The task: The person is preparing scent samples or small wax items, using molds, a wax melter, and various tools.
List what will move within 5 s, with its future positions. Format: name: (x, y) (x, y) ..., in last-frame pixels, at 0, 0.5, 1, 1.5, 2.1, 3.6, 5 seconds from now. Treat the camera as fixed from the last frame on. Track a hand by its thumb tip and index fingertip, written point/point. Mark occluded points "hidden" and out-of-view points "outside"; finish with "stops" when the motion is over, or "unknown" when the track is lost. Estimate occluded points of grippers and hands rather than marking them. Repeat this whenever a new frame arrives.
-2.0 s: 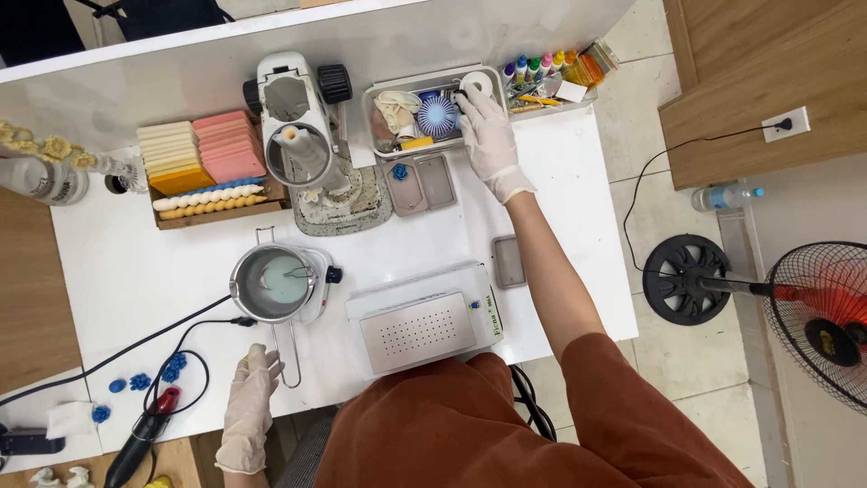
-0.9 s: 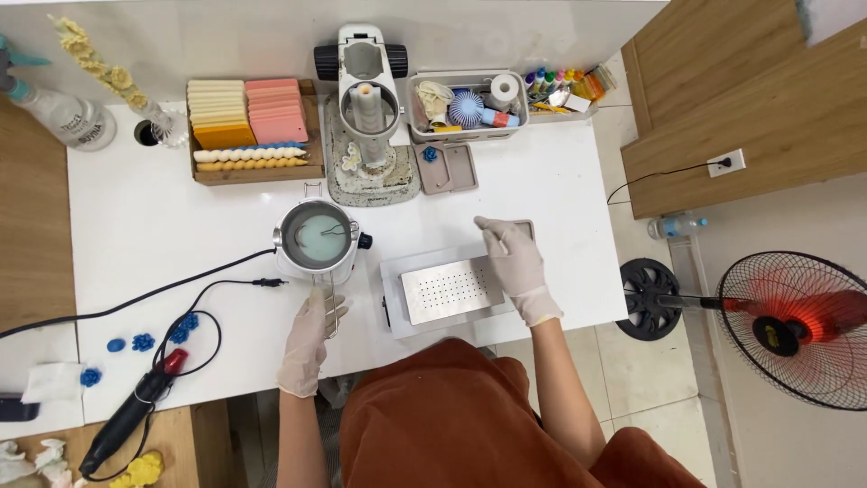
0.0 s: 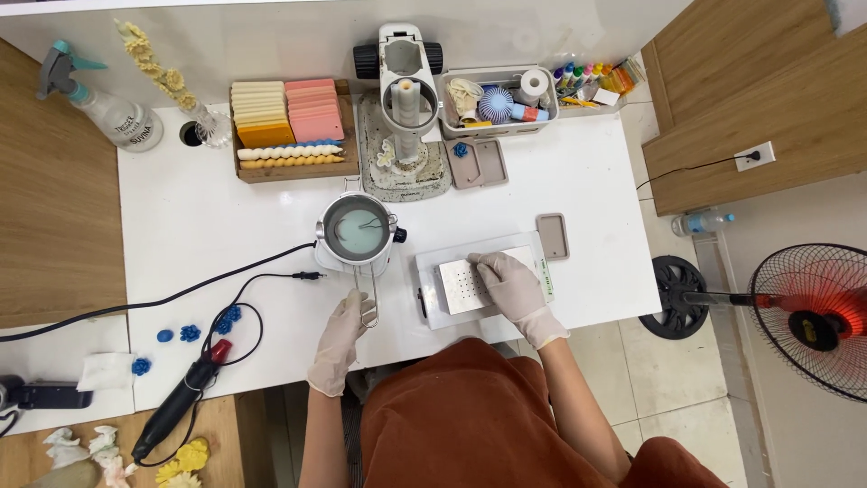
white tissue: (433, 133) (433, 133) (433, 133) (428, 139) (433, 171) (408, 225) (394, 233)
left hand: (356, 292)/(367, 297) (347, 284)/(358, 289) (351, 275)/(380, 280) (348, 273)/(379, 278) (346, 272)/(376, 275) (342, 276)/(371, 280) (340, 268)/(367, 274)
right hand: (482, 264)/(476, 262) (486, 252)/(479, 234) (459, 170)/(451, 143) (441, 151)/(428, 130) (434, 168)/(437, 161) (421, 232)/(404, 227) (389, 224)/(394, 218)

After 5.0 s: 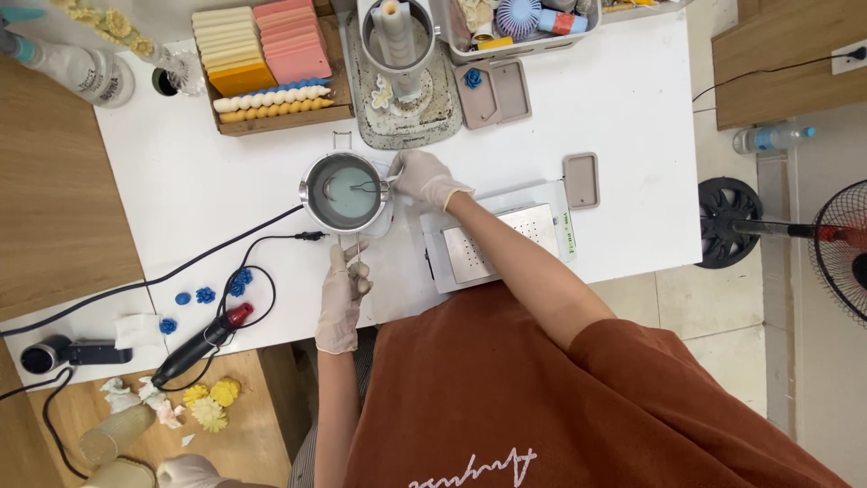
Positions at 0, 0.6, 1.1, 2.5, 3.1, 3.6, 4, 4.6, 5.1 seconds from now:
steel wax melting pot: (343, 191) (342, 192) (342, 193) (352, 192) (240, 191) (294, 204) (344, 191) (355, 190) (352, 191)
metal spoon with wire handle: (364, 187) (364, 187) (364, 187) (364, 187) (269, 176) (316, 193) (359, 183) (369, 181) (369, 181)
white tissue: (397, 194) (397, 199) (391, 174) (580, 176) (664, 197) (632, 185) (618, 190) (566, 160) (546, 96)
left hand: (335, 247)/(367, 247) (333, 246)/(365, 247) (333, 248)/(364, 248) (344, 246)/(377, 245) (249, 264)/(300, 263) (296, 263)/(337, 271) (347, 245)/(378, 251) (346, 243)/(374, 243) (359, 244)/(379, 245)
right hand: (390, 182)/(397, 174) (390, 187)/(397, 176) (391, 179)/(394, 168) (547, 167)/(546, 175) (650, 168)/(642, 189) (615, 153)/(608, 185) (605, 159)/(599, 194) (575, 154)/(563, 153) (561, 97)/(560, 97)

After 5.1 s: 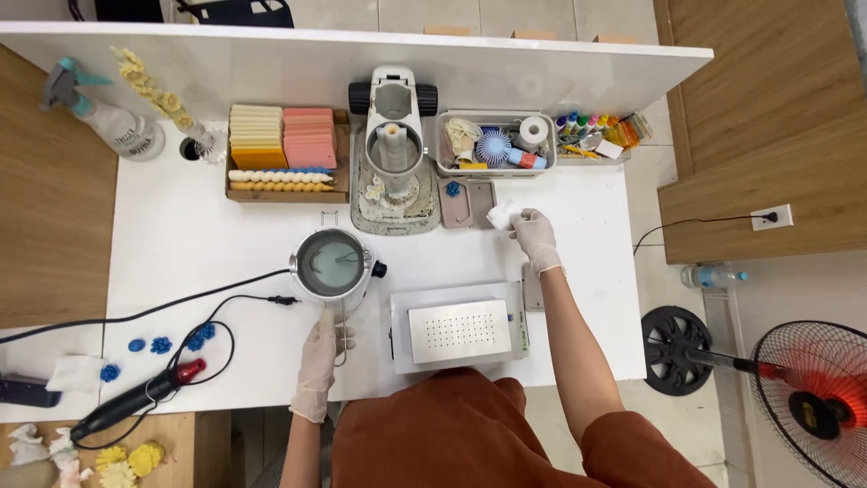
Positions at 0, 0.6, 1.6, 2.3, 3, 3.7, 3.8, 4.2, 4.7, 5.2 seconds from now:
metal spoon with wire handle: (347, 258) (347, 258) (336, 258) (335, 250) (334, 255) (330, 254) (329, 254) (322, 255) (328, 262) (328, 265)
white tissue: (503, 216) (483, 151) stops
left hand: (326, 311)/(345, 317) (329, 306)/(349, 308) (325, 297)/(331, 329) (333, 290)/(335, 321) (336, 291)/(337, 323) (335, 291)/(331, 326) (333, 290)/(331, 325) (354, 293)/(353, 320) (347, 293)/(343, 325) (333, 295)/(331, 327)
right hand: (514, 217)/(514, 217) (441, 212)/(443, 208) (339, 254)/(360, 255) (336, 247)/(354, 254) (332, 251)/(350, 258) (326, 250)/(346, 259) (325, 250)/(345, 258) (316, 249)/(334, 257) (327, 249)/(350, 251) (332, 250)/(358, 263)

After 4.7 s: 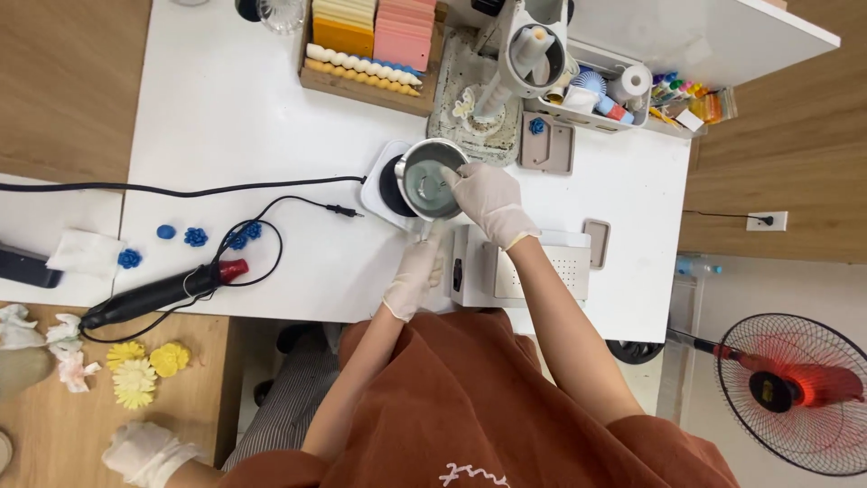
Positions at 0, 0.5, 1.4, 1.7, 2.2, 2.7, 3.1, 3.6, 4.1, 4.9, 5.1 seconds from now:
steel wax melting pot: (435, 179) (423, 178) (423, 181) (416, 177) (415, 177) (410, 177) (408, 179) (406, 179) (408, 180) (415, 170) (416, 170)
metal spoon with wire handle: (431, 184) (431, 187) (431, 165) (427, 189) (434, 198) (437, 205) (433, 203) (422, 202) (420, 178) (423, 149) (423, 149)
left hand: (440, 222)/(430, 255) (429, 221)/(421, 256) (411, 224)/(417, 240) (410, 225)/(414, 243) (406, 222)/(413, 242) (404, 225)/(413, 243) (404, 226)/(413, 244) (402, 226)/(412, 247) (401, 225)/(410, 247) (396, 216)/(405, 234) (397, 215)/(407, 234)
right hand: (443, 169)/(458, 177) (449, 172)/(464, 193) (458, 171)/(468, 180) (456, 221)/(451, 200) (440, 254)/(433, 221) (432, 249)/(428, 223) (436, 246)/(430, 221) (450, 223)/(446, 194) (461, 201)/(449, 177) (449, 201)/(459, 192) (449, 198)/(459, 193)

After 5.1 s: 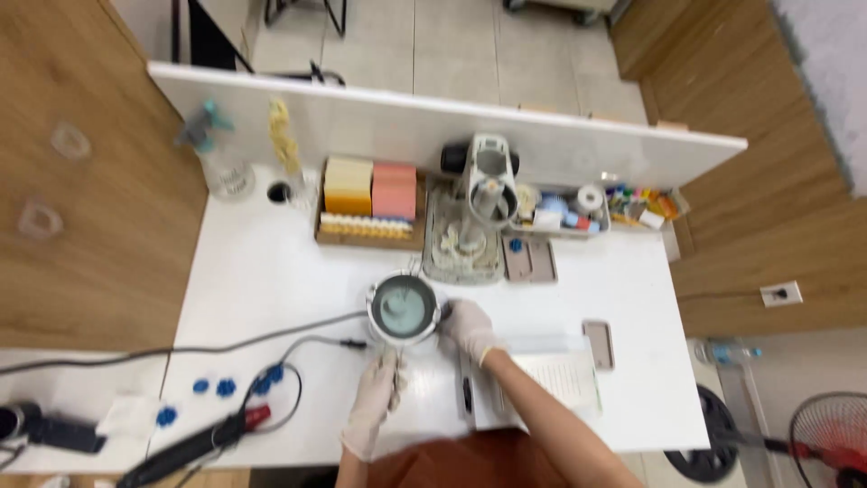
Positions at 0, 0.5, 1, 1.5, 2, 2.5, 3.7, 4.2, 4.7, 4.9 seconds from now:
metal spoon with wire handle: (404, 294) (404, 294) (404, 294) (404, 294) (401, 300) (402, 301) (398, 292) (388, 304) (403, 293) (404, 294)
right hand: (436, 326)/(445, 319) (442, 320)/(446, 317) (443, 318)/(448, 317) (463, 282)/(468, 281) (411, 318)/(411, 311) (414, 315)/(407, 309) (414, 275)/(431, 252) (390, 285)/(394, 281) (415, 283)/(410, 285) (415, 284)/(413, 283)

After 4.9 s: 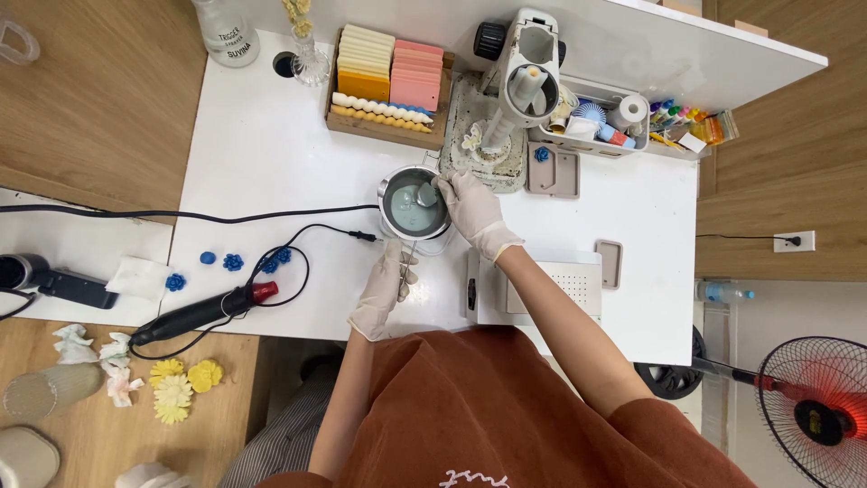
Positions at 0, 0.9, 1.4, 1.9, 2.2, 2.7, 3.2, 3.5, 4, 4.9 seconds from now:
metal spoon with wire handle: (428, 192) (409, 196) (410, 196) (409, 197) (407, 195) (407, 195) (411, 203) (411, 197) (411, 199) (421, 197)
right hand: (441, 183)/(438, 183) (437, 207)/(413, 198) (433, 209)/(413, 203) (431, 208)/(414, 202) (427, 207)/(414, 202) (424, 204)/(410, 201) (428, 207)/(420, 202) (433, 199)/(422, 197) (448, 220)/(424, 203) (441, 200)/(435, 192)

